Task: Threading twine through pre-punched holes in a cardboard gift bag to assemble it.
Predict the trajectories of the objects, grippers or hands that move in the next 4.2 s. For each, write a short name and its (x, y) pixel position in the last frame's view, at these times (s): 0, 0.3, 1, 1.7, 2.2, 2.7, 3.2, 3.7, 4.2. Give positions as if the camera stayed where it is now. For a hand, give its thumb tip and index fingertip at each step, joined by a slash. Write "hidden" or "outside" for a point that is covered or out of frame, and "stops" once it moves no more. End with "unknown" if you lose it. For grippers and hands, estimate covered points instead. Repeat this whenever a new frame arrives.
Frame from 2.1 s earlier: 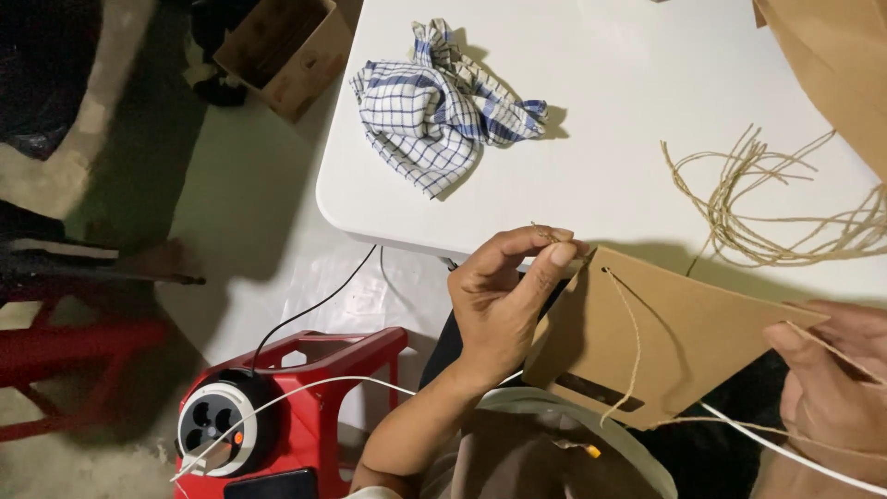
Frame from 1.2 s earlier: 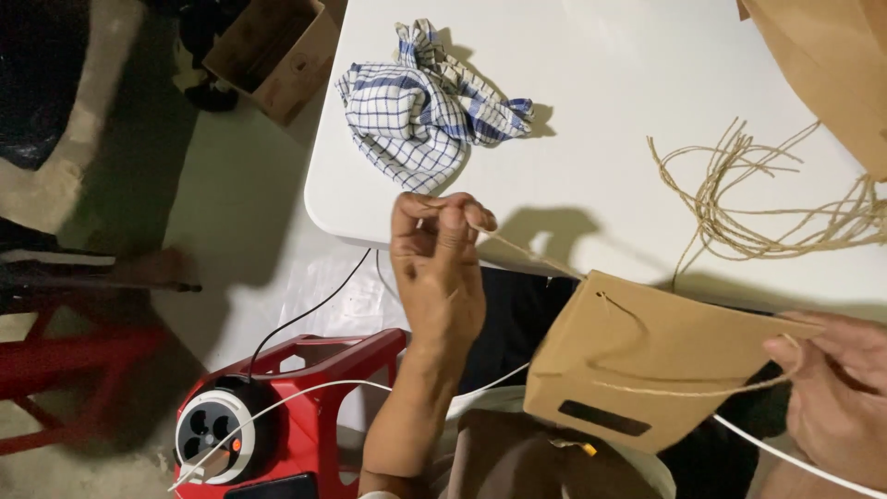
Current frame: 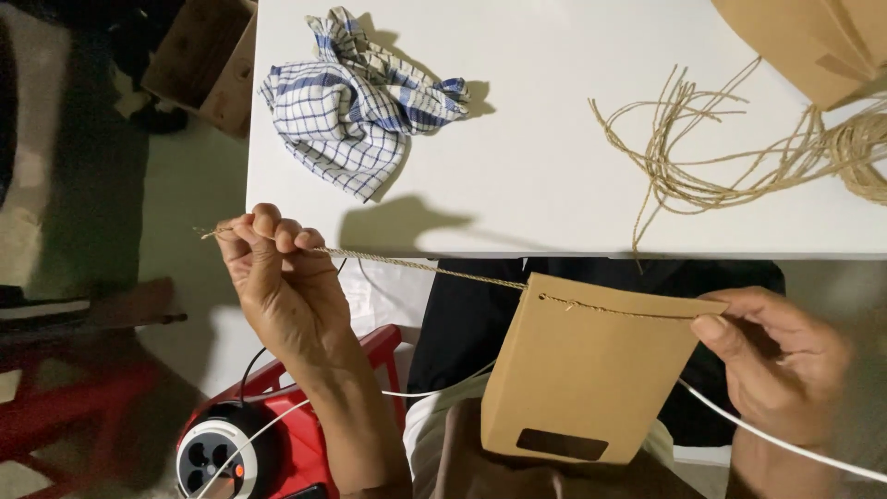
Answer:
brown cardboard gift bag with window: (589, 367) (589, 373) (575, 382) (595, 220) (625, 64) (656, 103) (610, 80) stops
length of jute twine: (485, 279) (478, 298) (464, 322) (557, 120) (504, 0) (491, 44) (482, 47) (482, 51) (467, 76)
left hand: (255, 228)/(245, 229) (246, 241)/(242, 240) (215, 269)/(190, 265) (119, 81)/(112, 79) (360, 108)/(360, 103) (542, 211)/(541, 198) (579, 224)/(582, 196) (575, 232)/(585, 199) (563, 310)/(585, 268)
right hand: (701, 320)/(703, 304) (685, 343)/(669, 313) (645, 346)/(641, 328) (719, 152)/(735, 164) outside (818, 146)/(845, 117) (620, 188)/(640, 175) (619, 213)/(641, 192) (615, 264)/(630, 262)

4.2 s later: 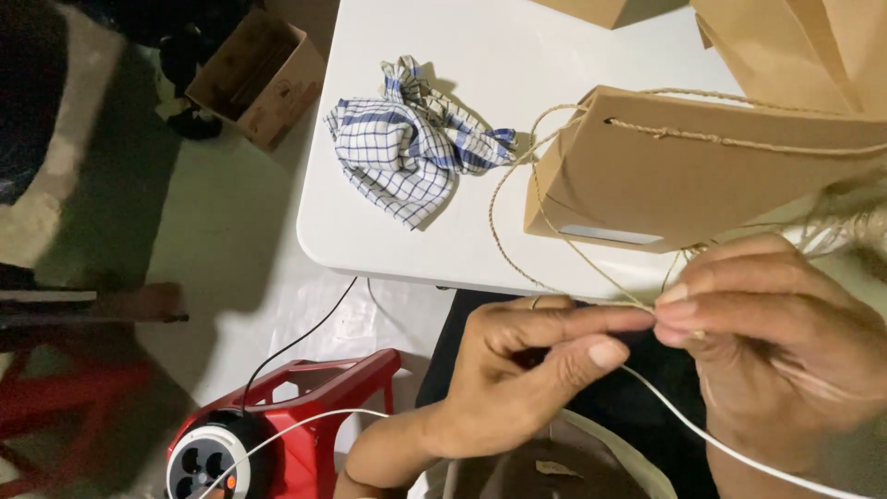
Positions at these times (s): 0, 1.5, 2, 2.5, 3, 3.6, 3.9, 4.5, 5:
length of jute twine: (547, 139) (556, 151) (557, 149) (562, 156) (552, 147) (551, 145) (547, 146) (552, 122) (545, 145)
left hand: (617, 352)/(637, 316) (580, 321)/(583, 299) (581, 297)/(587, 294) (578, 305)/(584, 297) (586, 316)/(572, 299) (567, 295)/(561, 283) (575, 302)/(557, 288) (559, 286)/(557, 279) (560, 302)/(559, 282)
right hand: (665, 316)/(678, 316) (598, 306)/(615, 302) (602, 299)/(613, 290) (617, 313)/(620, 298) (603, 301)/(610, 291) (588, 285)/(599, 285) (581, 285)/(592, 284) (581, 295)/(587, 281) (594, 304)/(592, 307)

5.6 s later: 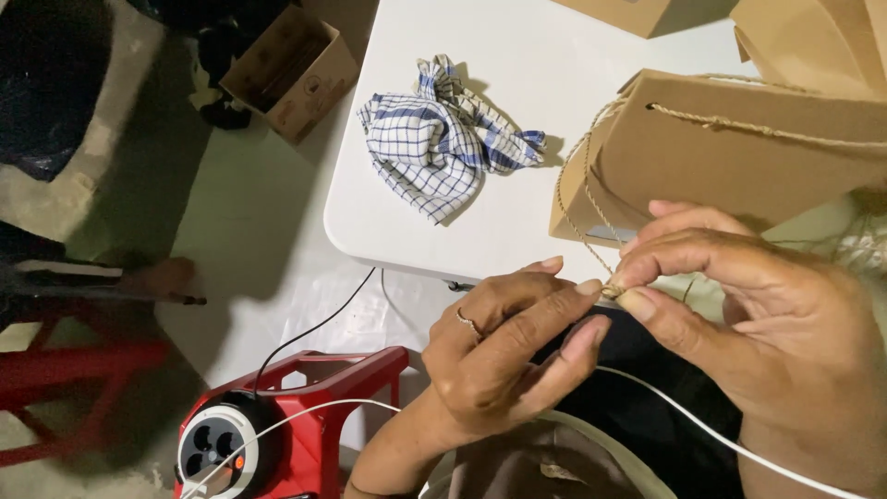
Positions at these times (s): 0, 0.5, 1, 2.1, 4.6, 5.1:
brown cardboard gift bag with window: (710, 152) (710, 152) (710, 152) (710, 152) (749, 374) (696, 224)
length of jute twine: (585, 146) (584, 155) (584, 150) (600, 160) hidden (665, 116)
left hand: (599, 319)/(581, 291) (592, 311)/(594, 291) (590, 293)/(585, 281) (577, 286)/(575, 279) (709, 293)/(727, 295) (581, 173)/(573, 138)
right hand: (626, 292)/(628, 280) (624, 298)/(619, 297) (623, 291)/(616, 288) (642, 273)/(639, 265) unknown

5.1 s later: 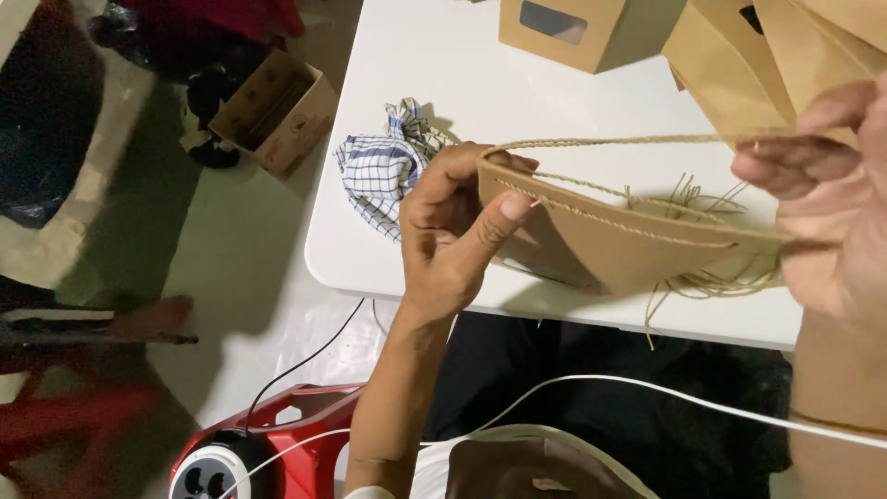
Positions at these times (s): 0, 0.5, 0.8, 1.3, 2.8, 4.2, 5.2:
brown cardboard gift bag with window: (610, 238) (620, 240) (607, 224) (607, 237) (606, 377) (598, 405) (607, 408)
length of jute twine: (610, 141) (637, 140) (634, 178) (625, 209) (618, 307) (650, 461) (649, 397)
left hand: (521, 199)/(513, 169) (536, 194)/(520, 149) (521, 188)/(512, 163) (525, 214)/(516, 187) (587, 323)/(603, 286) (584, 474)/(597, 472) (570, 440)/(573, 412)
right hand: (880, 107)/(813, 113) (886, 96)/outside (866, 156)/(826, 140) (696, 203)/(711, 175) (659, 311)/(654, 299) outside/(706, 433) (774, 421)/(716, 365)

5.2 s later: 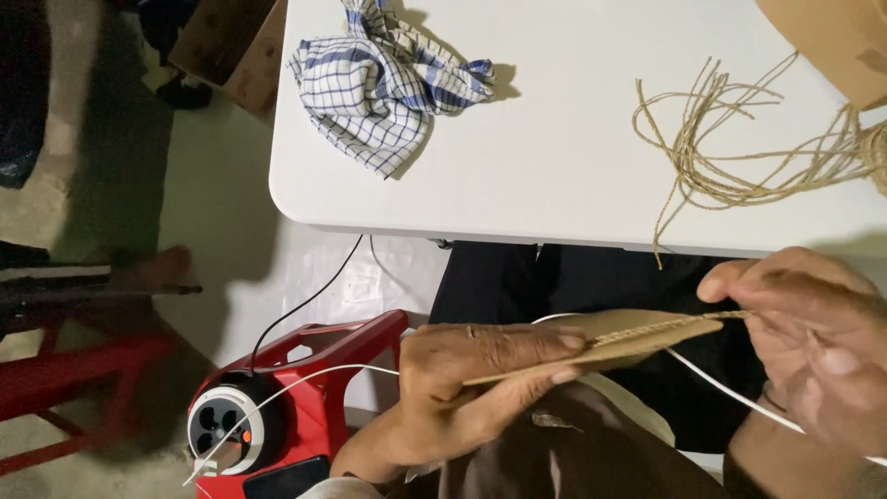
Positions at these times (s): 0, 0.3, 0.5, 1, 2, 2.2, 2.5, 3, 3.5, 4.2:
brown cardboard gift bag with window: (610, 344) (588, 346) (591, 342) (582, 344) (579, 342) (578, 342) (580, 348) (586, 347) stops
length of jute twine: (658, 327) (629, 299) (631, 293) (615, 286) (606, 281) (602, 278) (604, 284) (606, 289) (610, 290) (607, 299)
left hand: (566, 382)/(569, 351) (550, 321)/(544, 296) (567, 319)/(564, 294) (571, 305)/(571, 287) (570, 305)/(570, 287) (571, 305)/(572, 285) (571, 307)/(571, 287) (575, 314)/(573, 292) (576, 314)/(574, 294) (574, 322)/(575, 296)
right hand: (802, 344)/(738, 286) (748, 330)/(746, 285) (681, 358)/(655, 321) (648, 279)/(628, 281) (624, 277)/(632, 267) (617, 274)/(631, 273) (622, 267)/(642, 271) (631, 284)/(632, 277) (633, 284)/(653, 277) (641, 288)/(640, 285)

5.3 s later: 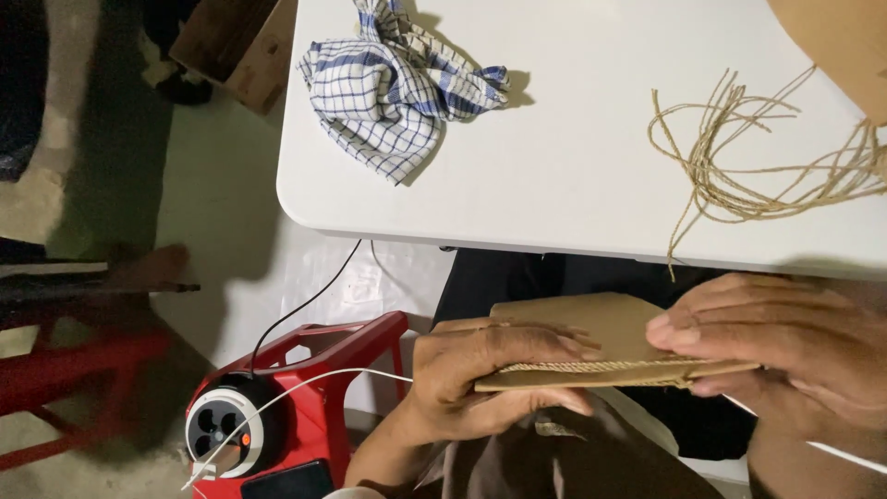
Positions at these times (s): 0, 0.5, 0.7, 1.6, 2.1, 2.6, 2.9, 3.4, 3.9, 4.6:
brown cardboard gift bag with window: (610, 344) (616, 358) (600, 352) (588, 351) (575, 329) (591, 358) (589, 343) (590, 299) (509, 310) (562, 343)
length of jute twine: (610, 366) (623, 352) (613, 332) (623, 419) (603, 367) (610, 330) (613, 306) (615, 243) (464, 165) (591, 207)
left hand: (581, 412)/(566, 348) (547, 364)/(541, 338) (530, 354)/(527, 327) (514, 425)/(518, 416) (483, 386)/(502, 375) (514, 340)/(493, 297) (528, 325)/(505, 259) (507, 291)/(493, 246) (436, 215)/(458, 202) (554, 247)/(544, 271)
right hand: (702, 386)/(687, 326) (722, 342)/(701, 320) (704, 365)/(709, 294) (692, 450)/(715, 441) (722, 411)/(702, 350) (730, 347)/(700, 275) (718, 280)/(698, 265) (755, 304)/(761, 204) (637, 374)/(603, 290) (603, 250)/(631, 211)

